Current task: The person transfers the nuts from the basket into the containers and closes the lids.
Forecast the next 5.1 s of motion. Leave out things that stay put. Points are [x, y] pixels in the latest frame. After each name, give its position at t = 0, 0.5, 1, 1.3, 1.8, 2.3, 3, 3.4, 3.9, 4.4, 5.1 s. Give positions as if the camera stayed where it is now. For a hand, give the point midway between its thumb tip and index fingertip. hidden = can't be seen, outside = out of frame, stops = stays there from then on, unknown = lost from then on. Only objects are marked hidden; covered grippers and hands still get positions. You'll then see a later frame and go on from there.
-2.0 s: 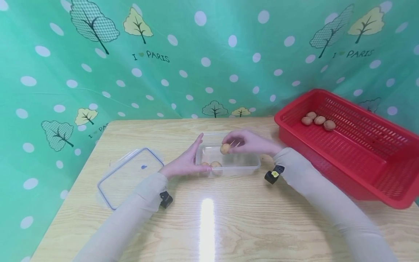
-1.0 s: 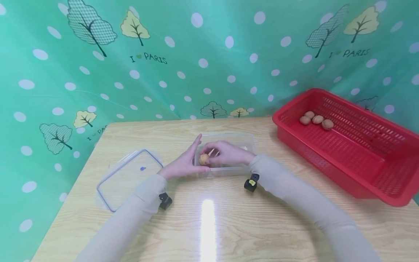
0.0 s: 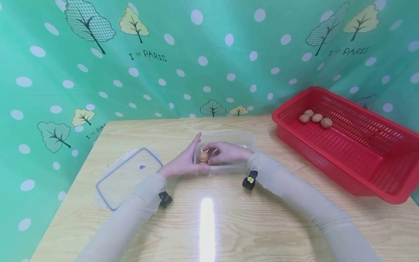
right hand: [202, 158] [207, 153] [225, 146] [235, 143] [257, 129] [278, 114] [297, 106] [303, 107] [313, 113] [326, 115] [330, 118]

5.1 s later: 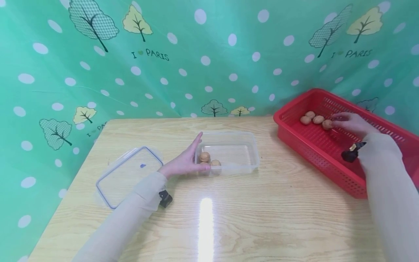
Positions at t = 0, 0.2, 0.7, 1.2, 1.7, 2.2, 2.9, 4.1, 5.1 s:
brown walnut: [327, 124] [326, 126] [321, 128] [317, 123] [308, 114] [302, 109] [284, 112] [237, 143] [216, 154]
right hand: [332, 120] [325, 122] [322, 127] [318, 121] [310, 113] [304, 109] [284, 110] [236, 143] [212, 154]

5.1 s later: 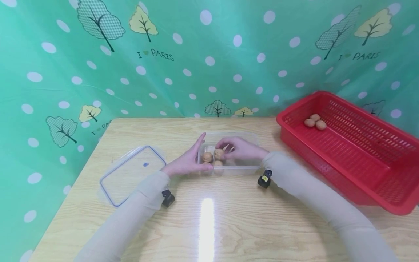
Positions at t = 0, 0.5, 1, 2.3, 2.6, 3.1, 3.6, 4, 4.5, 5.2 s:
right hand: [216, 154] [215, 156] [219, 151] [254, 134] [264, 129] [282, 122] [298, 120] [308, 119] [313, 121] [318, 124]

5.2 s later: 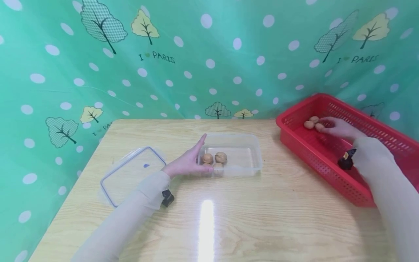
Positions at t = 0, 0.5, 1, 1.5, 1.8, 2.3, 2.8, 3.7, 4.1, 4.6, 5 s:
brown walnut: [319, 127] [319, 135] [321, 122] [311, 113] [304, 112] [285, 120] [262, 133] [227, 152] [216, 151] [209, 148] [208, 147]
right hand: [318, 126] [315, 134] [319, 121] [308, 112] [301, 111] [282, 120] [258, 133] [222, 153] [211, 152] [205, 148] [203, 147]

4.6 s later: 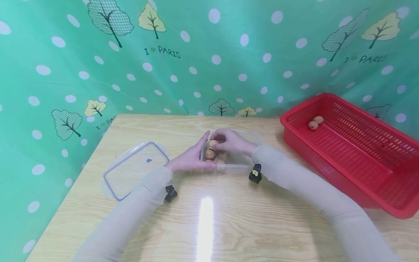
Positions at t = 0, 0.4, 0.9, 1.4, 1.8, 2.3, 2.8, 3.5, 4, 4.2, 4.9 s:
right hand: [209, 144] [206, 143] [209, 143] [216, 143] [229, 139] [250, 133] [271, 123] [294, 117] [305, 115] [307, 118] [313, 123]

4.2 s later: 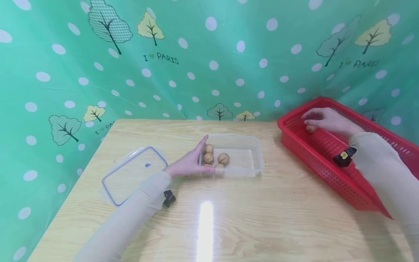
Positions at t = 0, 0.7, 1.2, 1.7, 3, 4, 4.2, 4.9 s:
brown walnut: [311, 128] [311, 128] [309, 129] [310, 133] [306, 118] [279, 119] [268, 122] [245, 140]
right hand: [304, 122] [310, 126] [308, 131] [305, 132] [304, 116] [277, 118] [265, 121] [241, 139]

